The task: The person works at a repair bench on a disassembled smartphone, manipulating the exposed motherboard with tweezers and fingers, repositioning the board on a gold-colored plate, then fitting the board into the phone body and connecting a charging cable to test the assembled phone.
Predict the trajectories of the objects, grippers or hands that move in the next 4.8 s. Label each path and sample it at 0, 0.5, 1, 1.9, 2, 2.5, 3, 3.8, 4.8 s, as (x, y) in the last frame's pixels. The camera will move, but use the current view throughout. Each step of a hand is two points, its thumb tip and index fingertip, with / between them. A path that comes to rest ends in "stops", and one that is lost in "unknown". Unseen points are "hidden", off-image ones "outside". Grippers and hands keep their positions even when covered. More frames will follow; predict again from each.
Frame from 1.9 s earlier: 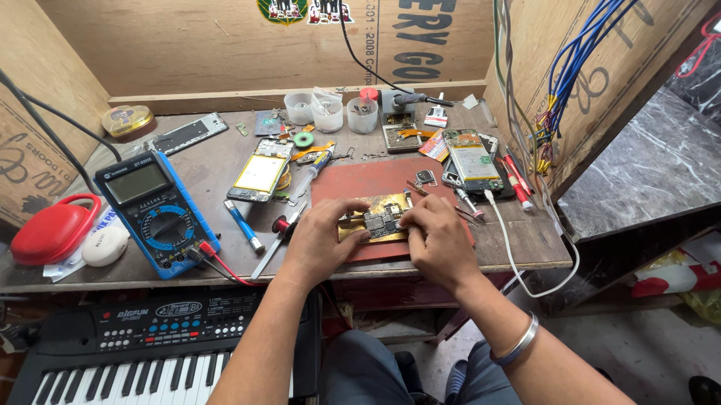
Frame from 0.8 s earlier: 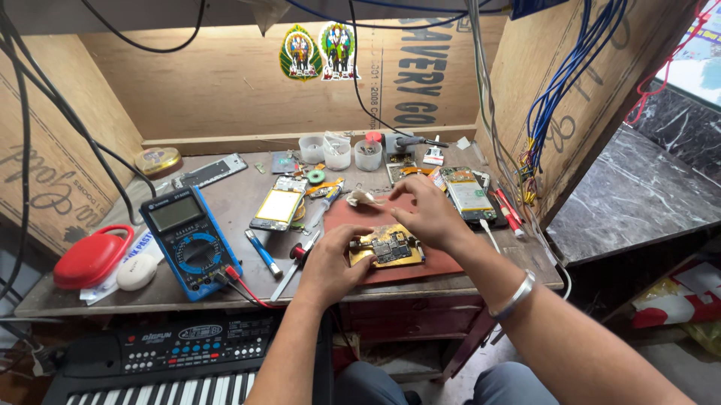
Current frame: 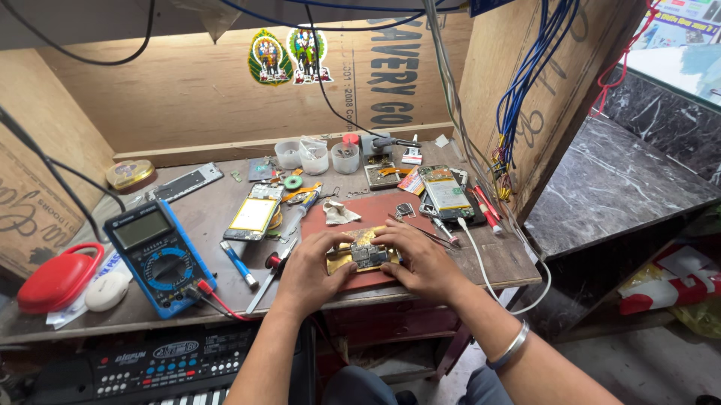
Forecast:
smartphone motherboard: (370, 255) (374, 254) (369, 250) (370, 251) (373, 250) (390, 239) (386, 246) (402, 265) (403, 278)
left hand: (354, 267)/(348, 241) (355, 264)/(347, 238) (353, 262)/(348, 256) (357, 263)/(350, 256) (356, 265)/(348, 249) (353, 250)/(345, 238) (352, 254)/(346, 241) stops
right hand: (384, 269)/(374, 241) (390, 265)/(382, 244) (386, 254)/(380, 241) (390, 253)/(387, 241) (391, 248)/(389, 235) (410, 232)/(405, 222) (408, 231)/(381, 230) (460, 214)/(394, 208) (466, 220)/(401, 232)

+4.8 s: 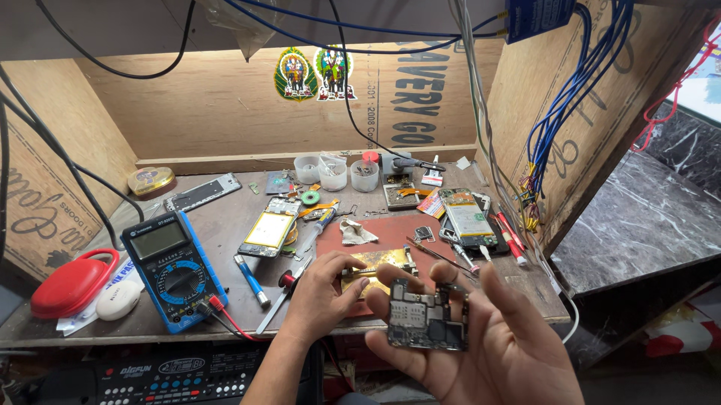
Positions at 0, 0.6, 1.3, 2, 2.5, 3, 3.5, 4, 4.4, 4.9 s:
smartphone motherboard: (427, 318) (438, 340) (439, 341) (432, 336) (440, 314) (408, 281) (415, 283) (419, 291) stops
right hand: (499, 263)/(429, 271) (519, 274)/(438, 284) (516, 275)/(437, 284) (504, 273)/(431, 284) (510, 262)/(443, 264) (443, 238)/(411, 248) (454, 241)/(417, 248) (463, 243)/(417, 251) (460, 247)/(416, 255) (449, 251)/(417, 257)

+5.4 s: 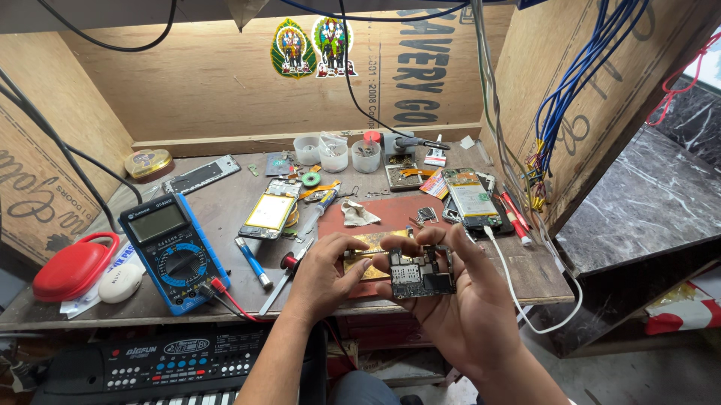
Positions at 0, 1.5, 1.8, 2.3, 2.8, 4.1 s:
smartphone motherboard: (421, 273) (429, 286) (429, 287) (434, 284) (440, 290) (394, 266)
left hand: (370, 263)/(363, 250) (367, 265)/(363, 251) (367, 265)/(361, 252) (368, 265)/(362, 252) (367, 265)/(362, 252) (384, 295)/(373, 233)
right hand: (465, 226)/(421, 234) (490, 236)/(430, 245) (488, 241)/(430, 246) (482, 237)/(432, 242) (500, 239)/(442, 248) (396, 253)/(399, 248)

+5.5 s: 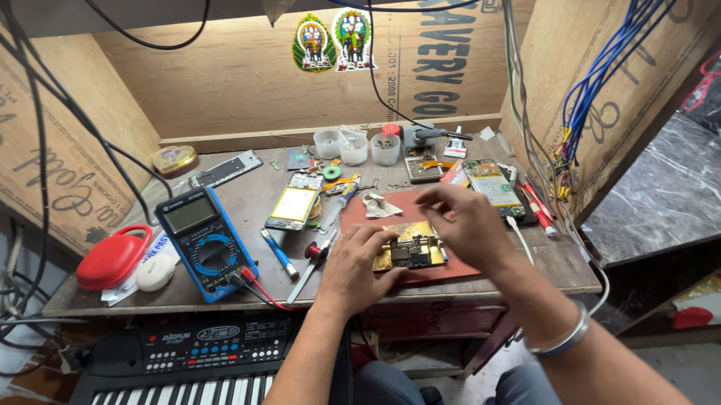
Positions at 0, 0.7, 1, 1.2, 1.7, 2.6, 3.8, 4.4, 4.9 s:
metal tweezers: hidden (462, 208) (477, 242) (472, 235) (468, 237) (462, 239) (462, 237) (464, 236) (468, 237)
right hand: (422, 209)/(419, 201) (475, 221)/(468, 214) (473, 240)/(464, 216) (454, 243)/(449, 222) (434, 249)/(436, 246) (433, 250)/(437, 249) (432, 251)/(435, 248) (434, 251)/(437, 248) (439, 247)/(442, 244)

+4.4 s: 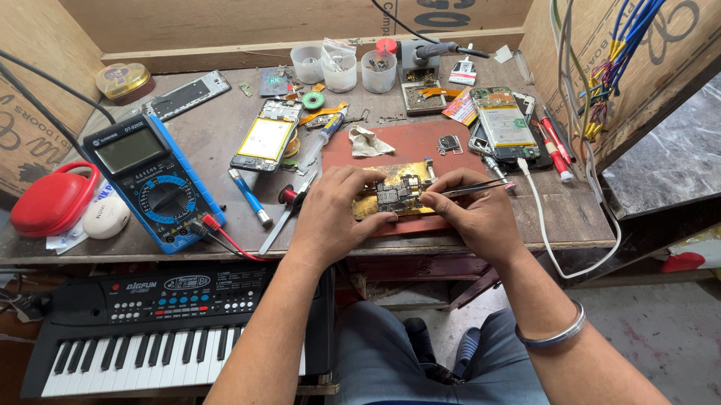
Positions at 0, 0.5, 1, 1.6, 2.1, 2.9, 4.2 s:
smartphone motherboard: (399, 196) (396, 196) (397, 196) (397, 196) (398, 197) (381, 186) (383, 194)
metal tweezers: (465, 187) (471, 187) (471, 189) (481, 184) (475, 202) (464, 216) (460, 165)
left hand: (390, 219)/(379, 178) (392, 226)/(374, 177) (391, 220)/(375, 172) (363, 199)/(368, 166) (379, 202)/(379, 176) (368, 193)/(372, 173) (363, 198)/(370, 184)
right hand: (427, 200)/(432, 195) (433, 195)/(437, 191) (431, 197)/(436, 192) (446, 188)/(449, 181) (438, 205)/(444, 197) (440, 211)/(445, 210) (452, 172)/(449, 163)

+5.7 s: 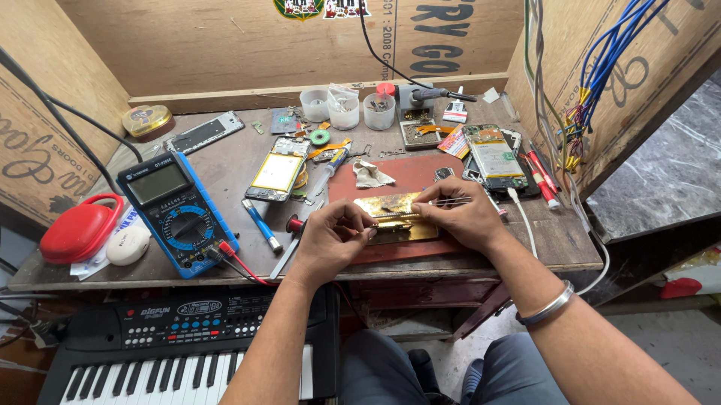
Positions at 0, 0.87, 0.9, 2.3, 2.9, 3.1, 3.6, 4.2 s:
metal tweezers: (434, 202) (434, 198) (433, 198) (436, 197) (443, 190) (440, 192) stops
right hand: (417, 210)/(418, 205) (419, 204)/(419, 202) (419, 204)/(419, 202) (422, 203)/(422, 201) (430, 194)/(428, 191) (428, 198)/(428, 193) (424, 202)/(424, 199) (423, 202)/(423, 198)

